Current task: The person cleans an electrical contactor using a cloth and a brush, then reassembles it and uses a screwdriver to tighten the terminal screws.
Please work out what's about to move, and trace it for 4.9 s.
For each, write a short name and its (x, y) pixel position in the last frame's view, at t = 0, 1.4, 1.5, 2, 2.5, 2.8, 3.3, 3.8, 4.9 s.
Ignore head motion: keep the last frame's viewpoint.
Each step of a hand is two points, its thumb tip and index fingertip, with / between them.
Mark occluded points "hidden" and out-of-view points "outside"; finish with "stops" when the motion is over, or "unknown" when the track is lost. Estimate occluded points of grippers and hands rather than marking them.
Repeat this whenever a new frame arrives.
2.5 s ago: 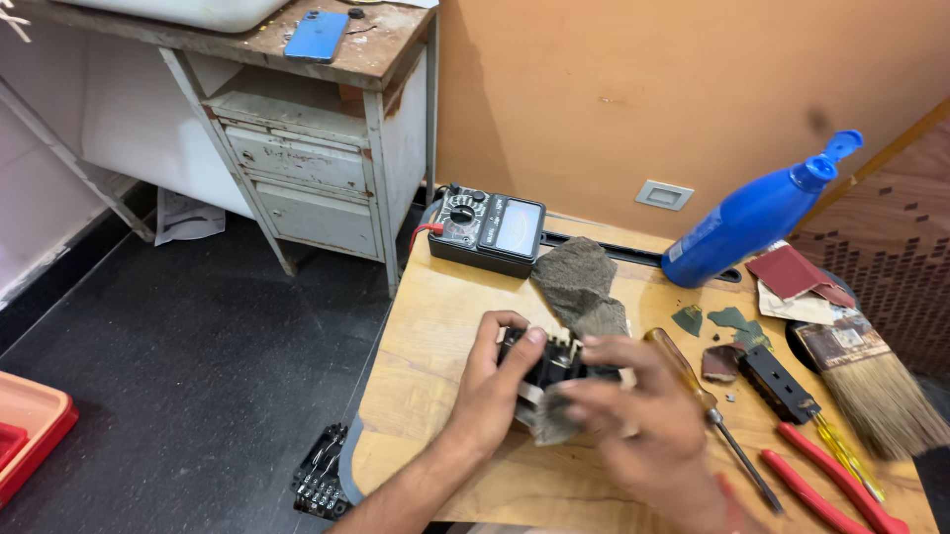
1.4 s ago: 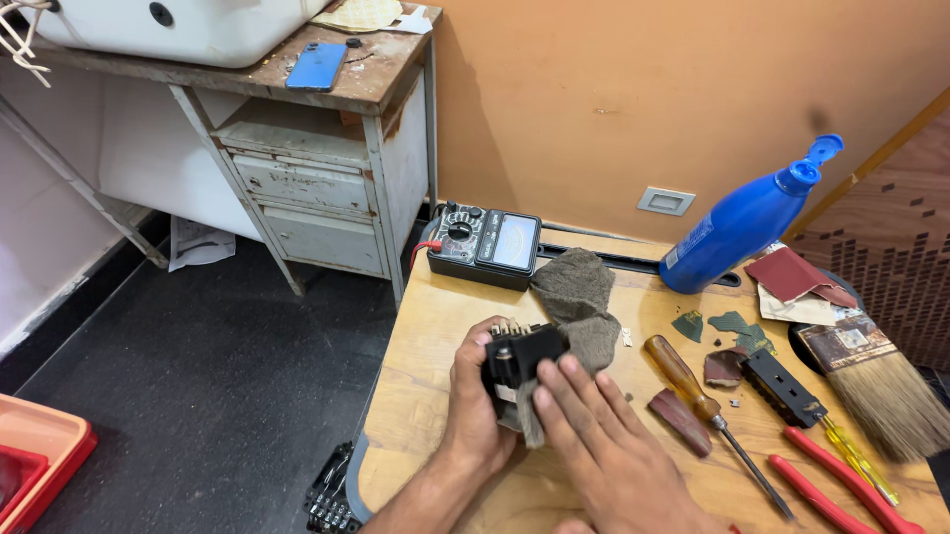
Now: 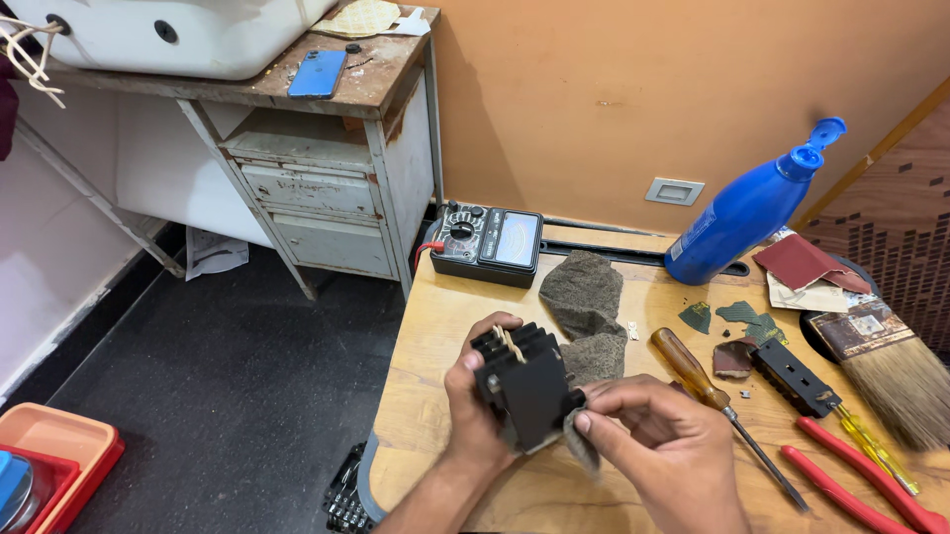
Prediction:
black electrical contactor: (525, 389) (537, 389) (533, 387) (537, 395) (545, 400) (546, 401) (549, 401) (552, 389) (551, 378)
grey-brown cloth: (588, 341) (585, 328) (583, 329) (578, 324) (581, 323) (580, 317) (579, 305) stops
left hand: (471, 351)/(515, 323) (546, 422)/(525, 339) (547, 421)/(526, 338) (542, 428)/(531, 347) (546, 429)/(545, 353) (546, 431)/(547, 356) (544, 434)/(545, 356) (548, 419)/(546, 337) (541, 400)/(532, 313)
right hand: (591, 426)/(594, 410) (603, 353)/(606, 338) (591, 366)/(593, 354) (593, 363)/(588, 342) (590, 356)/(587, 339) (570, 372)/(571, 364) (565, 371)/(571, 361) (567, 378)/(555, 361) (568, 303)/(560, 308)

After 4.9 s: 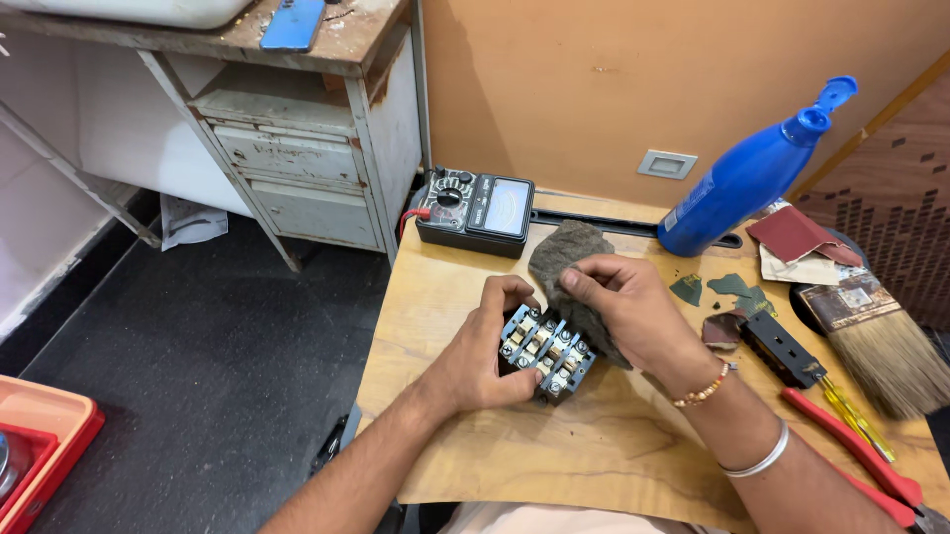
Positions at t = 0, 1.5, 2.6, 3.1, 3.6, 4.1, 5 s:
black electrical contactor: (545, 353) (540, 341) (550, 332) (552, 331) (549, 332) (539, 337) (527, 355)
grey-brown cloth: (570, 274) (602, 313) (587, 308) (589, 310) (588, 314) (620, 329) (578, 297)
left hand: (535, 375)/(526, 287) (500, 284)/(492, 273) (571, 351)/(526, 282) (573, 353)/(528, 283) (570, 350)/(525, 283) (566, 362)/(518, 291) (547, 396)/(527, 305)
right hand: (563, 277)/(555, 282) (591, 311)/(589, 314) (556, 288)/(577, 306) (556, 284)/(574, 303) (549, 282)/(567, 303) (650, 291)/(628, 291) (579, 353)/(587, 346)

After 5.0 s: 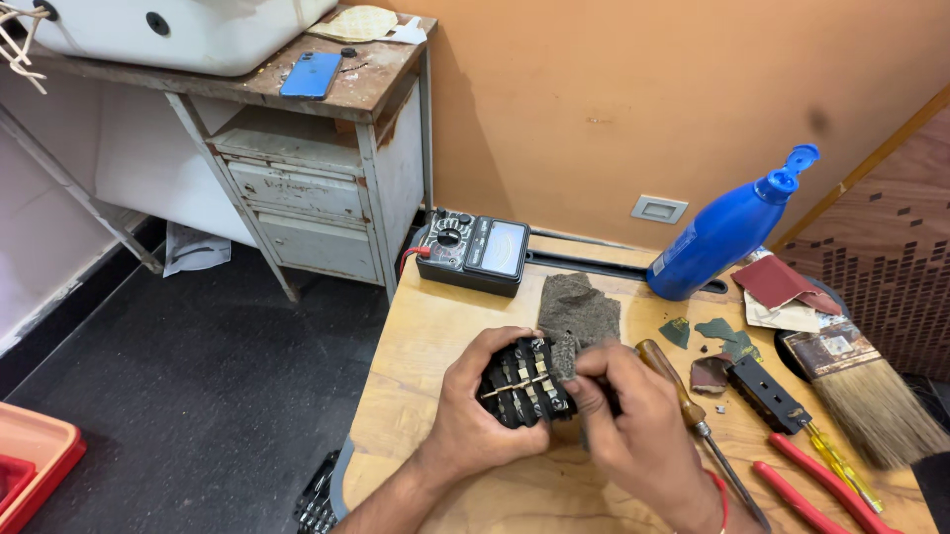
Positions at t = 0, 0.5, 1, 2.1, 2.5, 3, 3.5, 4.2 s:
black electrical contactor: (527, 384) (532, 388) (545, 389) (543, 394) (540, 389) (544, 353) (564, 379) (560, 386)
grey-brown cloth: (576, 329) (586, 337) (613, 363) (593, 341) (582, 334) (582, 363) (598, 340) (597, 368)
left hand: (545, 425)/(528, 336) (560, 425)/(543, 343) (530, 432)/(542, 337) (533, 421)/(550, 334) (555, 417)/(562, 339) (587, 409)/(553, 316) (588, 412)/(561, 316) (581, 418)/(572, 326)
right hand: (576, 384)/(584, 378) (565, 397)/(570, 389) (662, 368)/(649, 349) (641, 504)/(597, 343) (672, 504)/(607, 354) (657, 449)/(620, 402) (616, 367)/(579, 316) (622, 357)/(568, 324)

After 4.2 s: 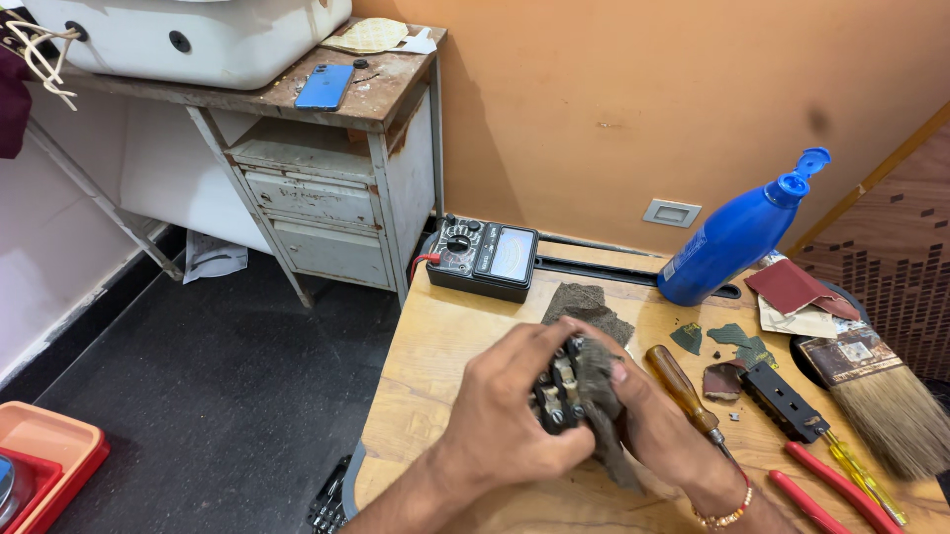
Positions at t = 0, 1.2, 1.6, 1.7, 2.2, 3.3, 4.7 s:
black electrical contactor: (560, 389) (551, 398) (584, 416) (586, 407) (594, 407) (557, 386) (544, 379)
grey-brown cloth: (597, 371) (579, 366) (598, 372) (602, 345) (672, 401) (718, 366) (603, 386)
left hand: (579, 419)/(570, 329) (578, 427)/(571, 355) (587, 441)/(583, 361) (587, 444)/(585, 366) (596, 452)/(600, 354) (506, 329)/(559, 336) (533, 344)/(554, 319)
right hand: (620, 360)/(568, 328) (627, 315)/(575, 276) (647, 309)/(586, 262) (625, 308)/(551, 308) (665, 352)/(610, 346) (671, 341)/(684, 345) (593, 364)/(576, 330)

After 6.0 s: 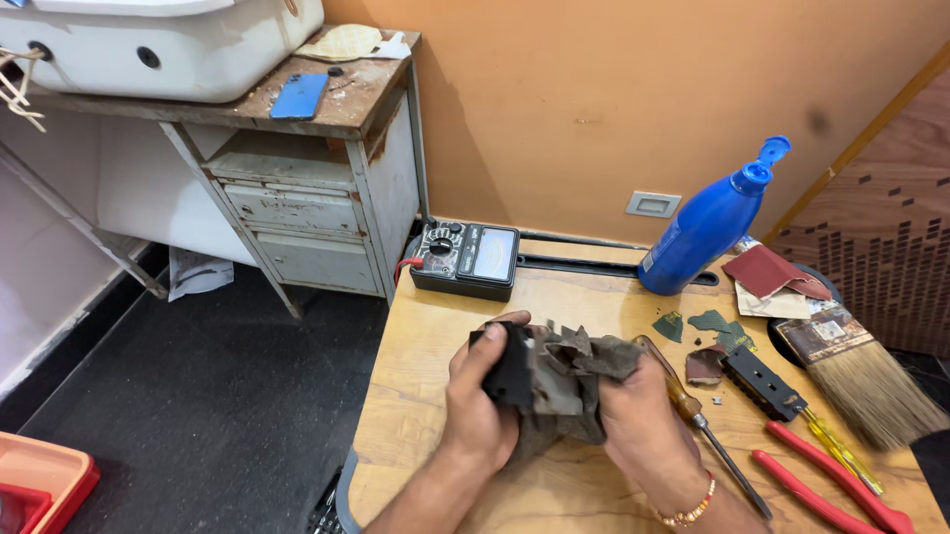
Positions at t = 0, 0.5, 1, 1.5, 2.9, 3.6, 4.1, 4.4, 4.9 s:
black electrical contactor: (522, 368) (518, 355) (514, 350) (528, 369) (534, 376) (507, 391) (510, 383) (506, 379) (512, 384)
grey-brown cloth: (576, 383) (627, 449) (546, 394) (603, 373) (570, 352) (496, 345) (491, 336) (512, 329) (503, 346)
left hand: (491, 329)/(523, 316) (459, 316)/(505, 305) (510, 332)/(504, 301) (576, 388)/(520, 305) (551, 405)/(525, 326) (549, 436)/(472, 342) (529, 413)/(473, 346) (526, 411)/(473, 340) (510, 416)/(493, 349)
right hand: (584, 376)/(573, 356) (597, 471)/(588, 381) (539, 395)/(565, 295) (582, 358)/(552, 342) (593, 330)/(569, 303) (530, 348)/(498, 331) (508, 330)/(504, 343) (503, 323)/(515, 321) (497, 344)/(496, 339)

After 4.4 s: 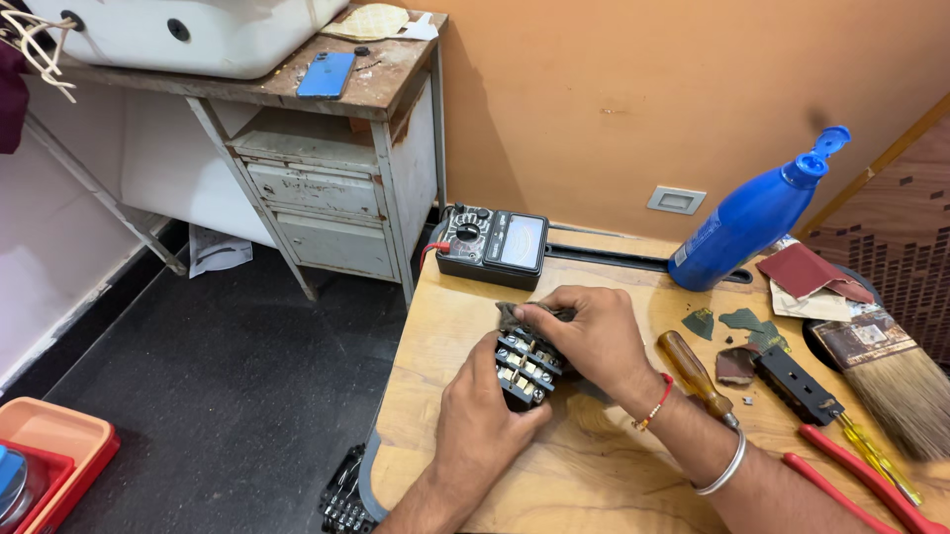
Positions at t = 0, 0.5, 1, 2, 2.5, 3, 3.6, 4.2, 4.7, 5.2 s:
black electrical contactor: (527, 368) (534, 373) (544, 373) (552, 379) (534, 394) (532, 396) (535, 373) (532, 364) (540, 363) (518, 346)
grey-brown cloth: (534, 319) (524, 335) (575, 331) (581, 327) (655, 314) (576, 362) (533, 358) (534, 342) (658, 350) (561, 340)
left hand: (545, 401)/(495, 328) (531, 405)/(515, 338) (529, 406)/(506, 339) (578, 405)/(513, 334) (460, 395)/(544, 311) (465, 380)/(543, 304) (515, 361)/(516, 293) (504, 388)/(505, 275) (479, 377)/(510, 274) (511, 339)/(496, 285)
right hand: (526, 312)/(537, 310) (519, 333)/(518, 328) (559, 289)/(562, 311) (555, 293)/(548, 303) (689, 286)/(666, 262) (603, 378)/(596, 370) (565, 385)/(550, 344) (572, 380)/(563, 359) (696, 346)/(665, 322) (584, 410)/(554, 361)

